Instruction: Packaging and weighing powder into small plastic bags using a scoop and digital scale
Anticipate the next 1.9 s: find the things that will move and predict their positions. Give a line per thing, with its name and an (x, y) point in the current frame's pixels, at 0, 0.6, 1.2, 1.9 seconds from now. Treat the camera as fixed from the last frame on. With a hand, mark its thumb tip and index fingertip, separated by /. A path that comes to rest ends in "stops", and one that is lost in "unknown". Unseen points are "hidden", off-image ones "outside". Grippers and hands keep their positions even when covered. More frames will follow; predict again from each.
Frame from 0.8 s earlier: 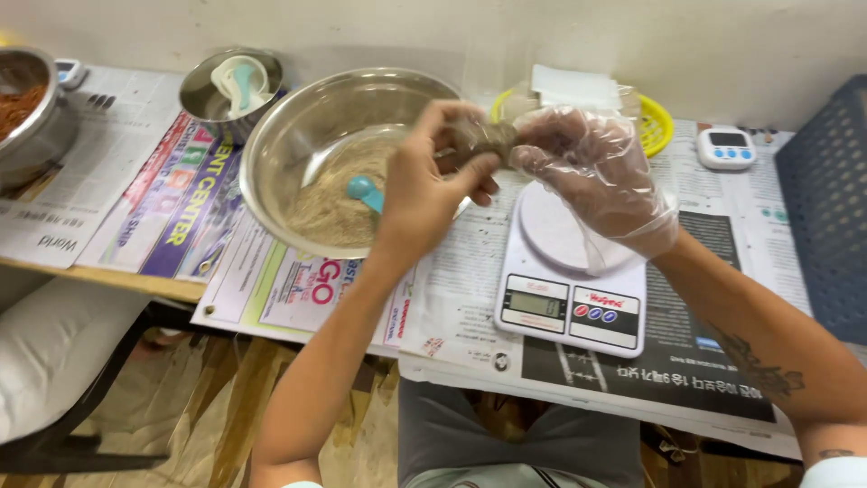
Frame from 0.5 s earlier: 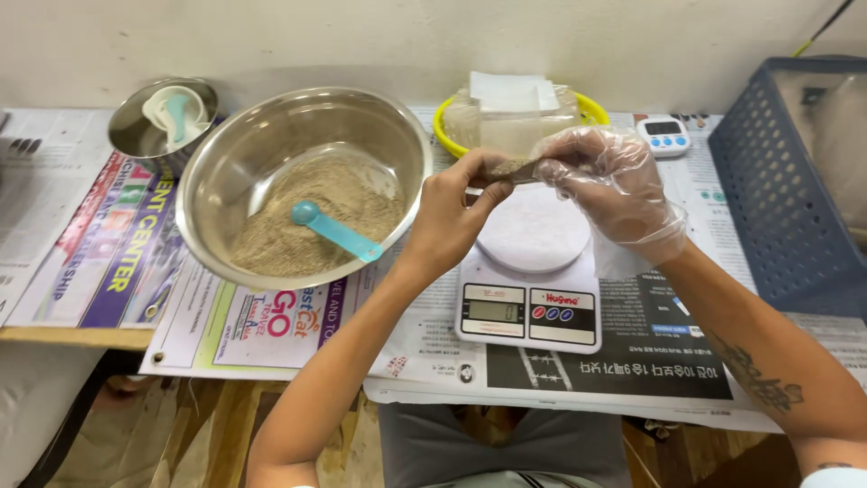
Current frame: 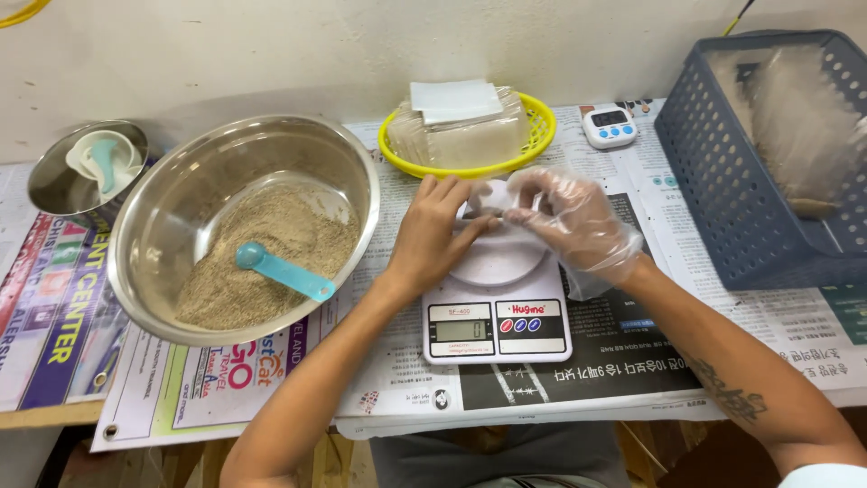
left hand: (493, 220)/(491, 196) (493, 229)/(486, 217) (482, 223)/(474, 204) (479, 214)/(473, 196)
right hand: (497, 212)/(505, 187) (497, 224)/(497, 216) (499, 218)/(505, 206) (487, 227)/(506, 207)

